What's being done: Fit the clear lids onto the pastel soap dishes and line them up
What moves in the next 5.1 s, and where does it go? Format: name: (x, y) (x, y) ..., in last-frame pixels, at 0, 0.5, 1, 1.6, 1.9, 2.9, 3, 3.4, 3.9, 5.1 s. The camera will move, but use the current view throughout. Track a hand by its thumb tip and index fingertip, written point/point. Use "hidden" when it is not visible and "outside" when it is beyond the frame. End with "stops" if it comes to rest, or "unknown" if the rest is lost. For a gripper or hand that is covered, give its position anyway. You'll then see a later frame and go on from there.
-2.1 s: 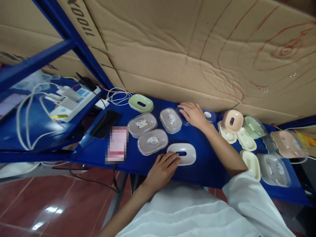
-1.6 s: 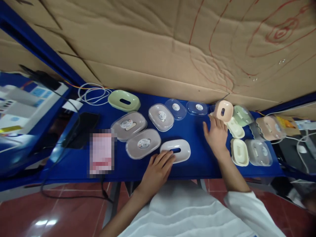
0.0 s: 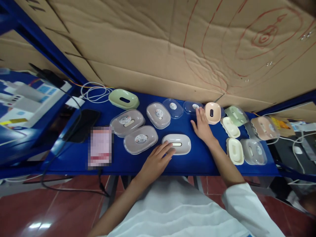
light grey soap dish: (177, 144) (176, 145) (175, 144) (175, 145) (176, 144) (187, 111) stops
clear lid with sticker: (193, 107) (182, 135) (178, 143) (178, 145) (179, 143) (189, 109) stops
green soap dish: (124, 99) (124, 99) (124, 99) (124, 99) (124, 99) (124, 99) (122, 99) (129, 95) (195, 138) (191, 127)
clear lid with sticker: (173, 108) (173, 108) (173, 108) (173, 108) (173, 108) (176, 149) (174, 150) (171, 147) (169, 148) (173, 141)
left hand: (170, 157)/(176, 151) (168, 156)/(170, 143) (169, 156)/(168, 139) (169, 156)/(171, 142) (167, 158)/(176, 152) (176, 167)/(181, 155) (173, 167)/(179, 156) (166, 162)/(174, 153) (164, 160)/(175, 152) (170, 153)/(175, 142)
right hand: (193, 122)/(195, 110) (188, 149)/(186, 136) (183, 156)/(176, 148) (182, 157)/(175, 152) (185, 127)/(178, 117) (157, 111)/(149, 108) (133, 104)/(131, 100) (137, 96)/(138, 99) (207, 153)/(205, 144) (197, 144)/(194, 134)

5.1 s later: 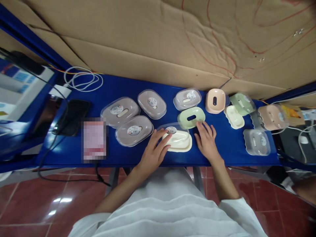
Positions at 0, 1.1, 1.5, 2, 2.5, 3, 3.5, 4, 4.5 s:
green soap dish: (192, 118) (171, 143) (168, 143) (169, 144) (171, 140) (172, 137) (172, 136) (166, 123) (163, 111)
cream drip tray: (178, 141) (173, 153) hidden hidden hidden hidden hidden hidden hidden
clear lid with sticker: (172, 132) (172, 138) (168, 141) (169, 142) (171, 138) (173, 136) (173, 135) (166, 121) (163, 109)
taupe soap dish with clear lid: (134, 130) (134, 130) (134, 130) (134, 130) (134, 130) (134, 130) (134, 130) (134, 123) (130, 112)
left hand: (167, 146)/(172, 135) (166, 152)/(172, 143) (166, 156)/(167, 148) (166, 156)/(164, 151) (167, 152)/(170, 143) (168, 149)/(171, 141) (167, 149)/(171, 142) (140, 133)/(134, 117) (164, 147)/(170, 139)
right hand: (197, 136)/(194, 125) (180, 157)/(180, 149) (179, 156)/(173, 150) (180, 156)/(174, 150) (181, 151)/(180, 139) (180, 149)/(182, 137) (181, 148)/(180, 137) (175, 131)/(171, 119) (202, 119)/(211, 109)

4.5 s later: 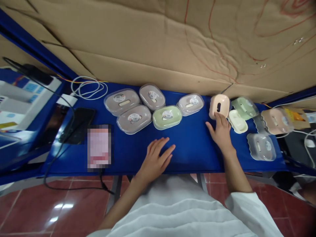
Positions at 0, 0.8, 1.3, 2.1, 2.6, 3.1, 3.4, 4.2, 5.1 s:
peach soap dish: (219, 107) (177, 141) (176, 140) (177, 140) (174, 138) (176, 141) (166, 103) (164, 99) (164, 99)
cream drip tray: (238, 121) (198, 134) (180, 149) hidden hidden hidden hidden hidden hidden
clear lid with sticker: hidden (222, 104) (222, 104) (210, 115) (174, 136) (176, 138) (167, 99) (163, 94) (163, 94)
clear lid with sticker: (266, 146) (266, 146) (266, 146) (266, 146) (266, 146) (266, 146) (266, 146) (266, 146) (215, 110)
left hand: (168, 154)/(174, 146) (173, 154)/(177, 147) (174, 155)/(179, 148) (169, 151)/(170, 145) (168, 148)/(164, 130) (167, 151)/(165, 134) (158, 148)/(160, 139) (164, 150)/(169, 148) (185, 148)/(192, 141)
right hand: (206, 124)/(214, 114) (204, 149)/(204, 138) (189, 151)/(182, 144) (205, 124)/(212, 112) (182, 150)/(174, 139) (182, 153)/(176, 143) (167, 117)/(164, 101) (236, 129)/(245, 121) (216, 116)/(215, 106)

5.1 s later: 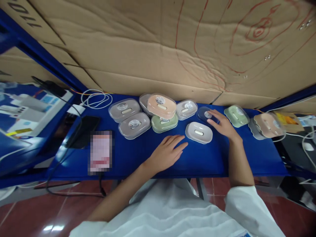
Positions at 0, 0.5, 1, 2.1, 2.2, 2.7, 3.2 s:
light grey soap dish: (199, 132) (196, 133) (193, 125) (197, 124) stops
clear lid with sticker: (206, 115) (201, 109) stops
cream drip tray: hidden (198, 142) (195, 137) (196, 139) (197, 138) (198, 136) (198, 136)
green soap dish: (236, 117) (224, 115) (218, 116) (213, 110) stops
clear lid with sticker: (239, 114) (227, 112) (231, 109) stops
peach soap dish: (268, 125) (268, 125) (268, 125) (266, 124) (266, 123) (197, 128) (194, 125)
clear lid with sticker: (273, 124) (273, 124) (273, 124) (271, 122) (271, 122) (204, 121) (211, 105)
left hand: (182, 151)/(188, 144) (192, 143)/(192, 140) (188, 136)/(191, 133) (194, 149)/(192, 144) (196, 148)/(195, 142) (199, 141)/(186, 116) (196, 137)/(182, 114)
right hand: (210, 120)/(209, 111) (226, 116)/(229, 111) (216, 121)/(218, 117) (262, 124)/(273, 116) (258, 125)/(275, 117) (208, 140)/(201, 114) (207, 121)/(201, 107)

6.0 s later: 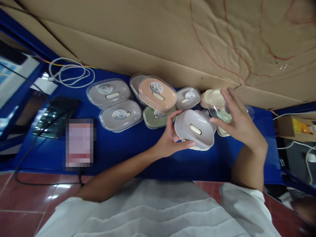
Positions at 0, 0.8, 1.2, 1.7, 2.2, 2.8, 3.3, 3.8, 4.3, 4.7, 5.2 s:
green soap dish: (157, 117) (157, 117) (157, 117) (157, 117) (157, 117) (157, 117) (157, 117) (157, 117) (157, 117) (162, 124) (155, 164)
clear lid with sticker: (159, 114) (159, 114) (159, 114) (159, 114) (159, 114) (159, 114) (159, 114) (159, 114) (159, 114) (164, 119) (167, 150)
peach soap dish: (157, 94) (157, 94) (157, 94) (157, 94) (158, 106) (166, 164) (164, 160) (163, 159) (164, 157) (233, 150) (219, 158)
cream drip tray: hidden hidden hidden hidden hidden hidden hidden hidden (147, 158) (159, 163) (159, 163)
clear lid with sticker: (157, 89) (157, 89) (157, 89) (157, 89) (156, 102) (164, 160) (164, 156) (192, 123) (191, 126) stops
grey soap dish: (195, 129) (224, 99) (215, 114) stops
cream drip tray: hidden (192, 130) (195, 126) (244, 102) (238, 106) (243, 113) (240, 108) stops
left hand: (196, 145)/(183, 111) (197, 144)/(181, 114) (194, 143)/(181, 113) (177, 129)/(182, 124) (159, 118)/(158, 98) (167, 172)/(168, 159) (162, 171)/(163, 147) (162, 170)/(168, 156) (161, 168)/(160, 152) (162, 133)/(155, 112) (162, 171)/(153, 141)
right hand: (214, 119)/(224, 90) (218, 114)/(212, 101) (204, 142)/(196, 135) (242, 112)/(243, 107) (238, 110)/(236, 107) (244, 124)/(244, 117) (191, 158)/(188, 144) (187, 137)/(184, 122) (176, 163)/(165, 160) (223, 159)/(233, 154) (174, 167)/(171, 148)

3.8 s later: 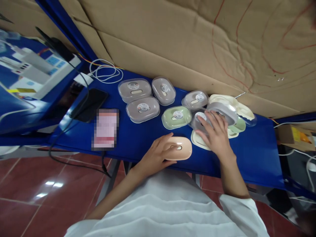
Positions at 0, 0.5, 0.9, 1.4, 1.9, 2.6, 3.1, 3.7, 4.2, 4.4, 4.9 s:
light grey soap dish: (195, 101) (195, 101) (195, 101) (195, 101) (195, 101) (192, 102) (193, 100) (189, 99) (187, 98) stops
green soap dish: (177, 117) (177, 117) (178, 117) (177, 141) (163, 138) (166, 132) (164, 129) (169, 132) (167, 135) stops
clear lid with sticker: (178, 115) (178, 115) (178, 116) (183, 138) (175, 115) stops
peach soap dish: (177, 148) (182, 143) (238, 148) (229, 145) stops
cream drip tray: hidden (165, 144) (175, 149) stops
left hand: (173, 161)/(180, 147) (175, 156)/(178, 140) (176, 128)/(173, 108) (178, 155)/(176, 127) (167, 152)/(156, 126) (166, 142)/(157, 122) (163, 139)/(161, 134) (164, 144)/(163, 132) (147, 129)/(142, 118) (146, 125)/(140, 112) (143, 123)/(138, 115)
right hand: (198, 131)/(198, 117) (187, 154)/(180, 149) (228, 156)/(238, 151) (187, 155)/(188, 135) (172, 149)/(167, 134) (200, 108)/(194, 92) (192, 109)/(188, 106) (193, 98)/(189, 90) (177, 89)/(170, 80) (170, 101)/(160, 97) (173, 96)/(172, 93)

